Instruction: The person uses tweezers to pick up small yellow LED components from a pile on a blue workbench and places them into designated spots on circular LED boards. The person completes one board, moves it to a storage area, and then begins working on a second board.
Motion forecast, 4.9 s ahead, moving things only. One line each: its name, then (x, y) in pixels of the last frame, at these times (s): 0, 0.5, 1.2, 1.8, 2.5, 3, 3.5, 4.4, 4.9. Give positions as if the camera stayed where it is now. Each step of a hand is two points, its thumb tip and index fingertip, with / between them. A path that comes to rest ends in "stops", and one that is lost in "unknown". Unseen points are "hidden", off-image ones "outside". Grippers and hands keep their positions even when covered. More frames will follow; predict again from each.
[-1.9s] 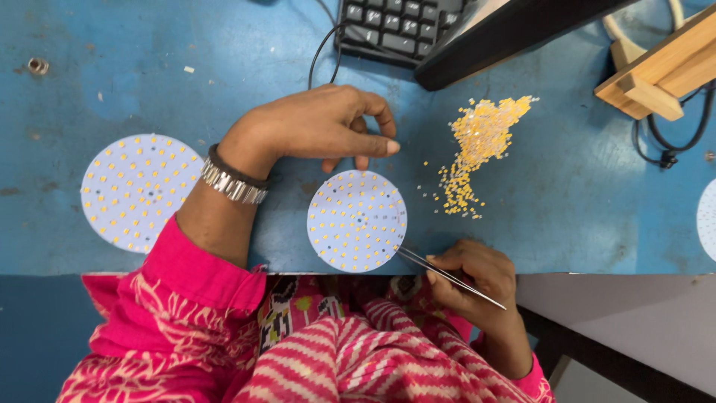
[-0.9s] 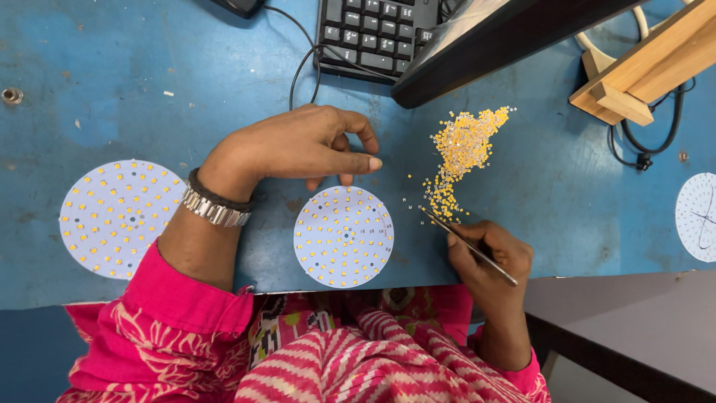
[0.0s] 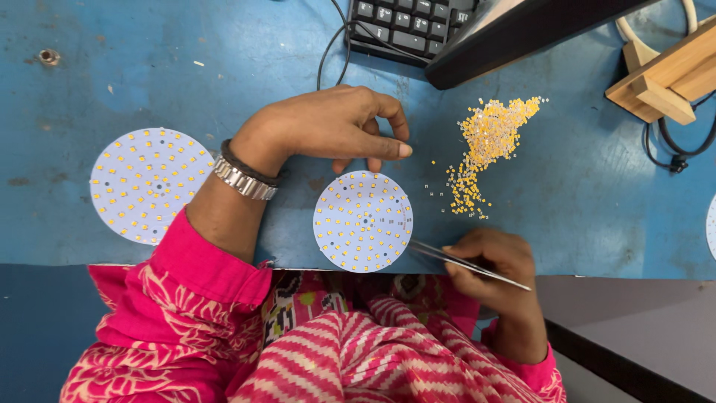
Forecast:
metal tweezers: (469, 265) (494, 226) (467, 197) (197, 58) (280, 159) hidden hidden hidden (565, 191)
round white LED board: (153, 186) (153, 186) (153, 186) (153, 186) (166, 218) (200, 175) (360, 241) (218, 357) (69, 234)
left hand: (404, 155)/(399, 144) (412, 161)/(416, 147) (232, 217)/(249, 223) (185, 209)/(212, 196) (180, 208)/(203, 180) (185, 154)/(200, 127) (257, 193)/(281, 169) (127, 275)/(165, 235) (114, 221)/(134, 187)
right hand: (449, 260)/(456, 252) (471, 203)/(476, 195) (439, 148)/(451, 141) (205, 42)/(217, 49) (290, 117)/(291, 100) (485, 130)/(484, 119) (464, 118)/(484, 73) (529, 104)/(573, 73) (532, 168)/(576, 146)

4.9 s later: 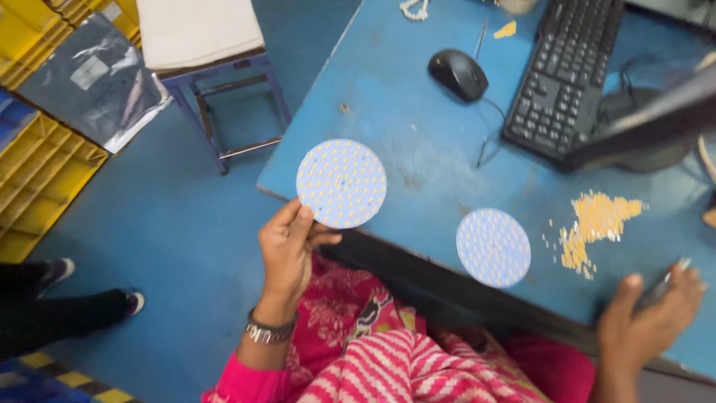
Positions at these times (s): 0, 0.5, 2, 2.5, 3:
round white LED board: (341, 184) (354, 101) hidden hidden outside
left hand: (305, 206)/(318, 192) (318, 160)/(334, 158) unknown
right hand: (628, 276)/(674, 267) (584, 313)/(622, 314) unknown

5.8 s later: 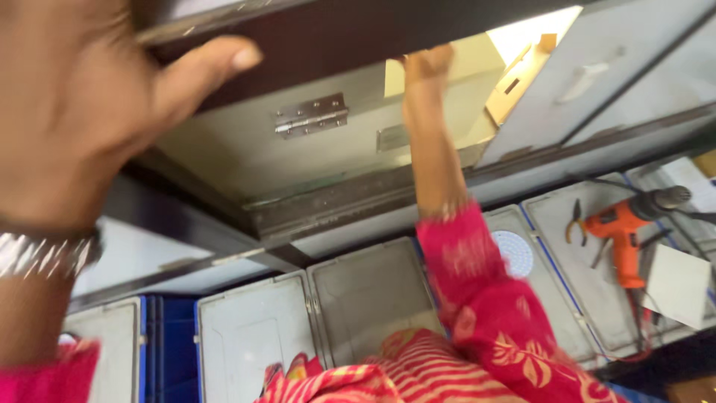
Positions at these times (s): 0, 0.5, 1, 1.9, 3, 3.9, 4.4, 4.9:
white hatch door with handle: (582, 78) (579, 35) hidden hidden hidden hidden hidden hidden
left hand: (235, 83)/(152, 45) (344, 333)/(319, 266) outside outside outside outside outside outside
right hand: (431, 18)/(422, 2) (573, 44)/(587, 17) unknown

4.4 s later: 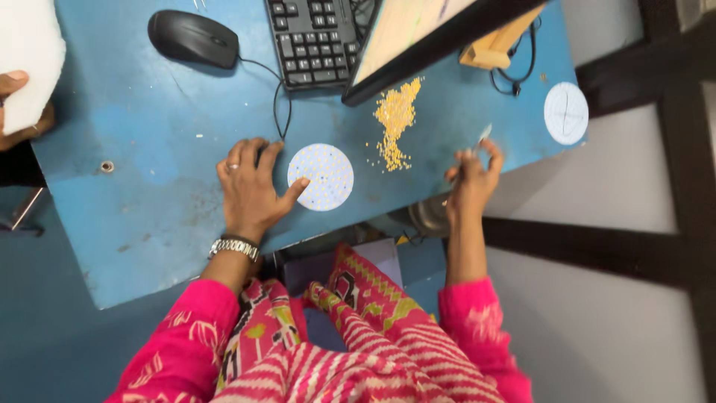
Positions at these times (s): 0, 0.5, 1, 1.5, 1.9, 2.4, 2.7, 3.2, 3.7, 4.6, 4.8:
metal tweezers: (474, 151) (426, 204) (398, 216) (396, 175) (423, 178) (409, 195) (386, 213) (365, 213) (373, 214) (430, 191) (433, 191)
left hand: (316, 176)/(284, 135) (308, 189)/(278, 154) (310, 189)/(278, 156) (309, 191)/(278, 159) (309, 190)/(279, 158) (310, 184)/(283, 151) (315, 181)/(284, 150) (316, 179)/(284, 149) (311, 182)/(282, 152) (303, 185)/(274, 154) (303, 184)/(273, 154)
right hand: (469, 144)/(483, 133) (413, 207)/(409, 193) (390, 210)/(393, 206) (388, 173)/(392, 167) (415, 176)/(413, 179) (407, 192)/(405, 196) (377, 208)/(382, 206) (357, 209)/(362, 206) (368, 205)/(373, 202) (422, 182)/(426, 182) (424, 182)/(427, 182)

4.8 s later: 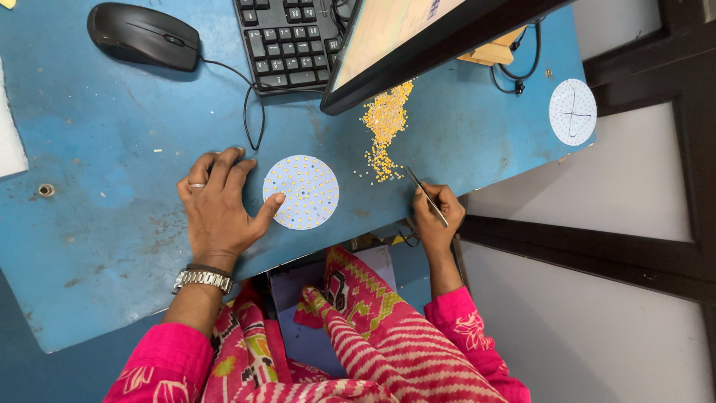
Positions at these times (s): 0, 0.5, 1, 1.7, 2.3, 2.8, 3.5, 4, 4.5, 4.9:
metal tweezers: (428, 197) (426, 199) (426, 197) (424, 197) (424, 197) (425, 198) (441, 201) (383, 221) (352, 233) (353, 233)
right hand: (419, 187)/(422, 186) (417, 188)/(422, 187) (418, 187)/(423, 186) (417, 187)/(422, 186) (416, 187)/(420, 186) (417, 187)/(421, 186) (436, 192)/(431, 197) (372, 215)/(374, 214) (342, 228)/(348, 223) (346, 226)/(352, 221)

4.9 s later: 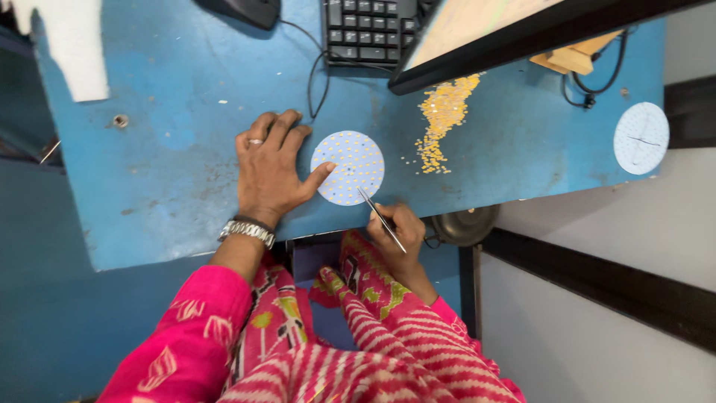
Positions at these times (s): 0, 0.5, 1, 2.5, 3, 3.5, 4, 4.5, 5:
metal tweezers: (383, 221) (434, 211) (429, 210) (425, 208) (433, 211) (402, 224) (420, 221) (423, 222) (423, 233)
right hand: (377, 212)/(385, 209) (428, 198)/(433, 200) (423, 198)/(428, 198) (418, 197)/(424, 193) (443, 211)/(434, 216) (395, 214)/(396, 211) (415, 211)/(421, 208) (416, 211)/(422, 208) (415, 222)/(417, 223)

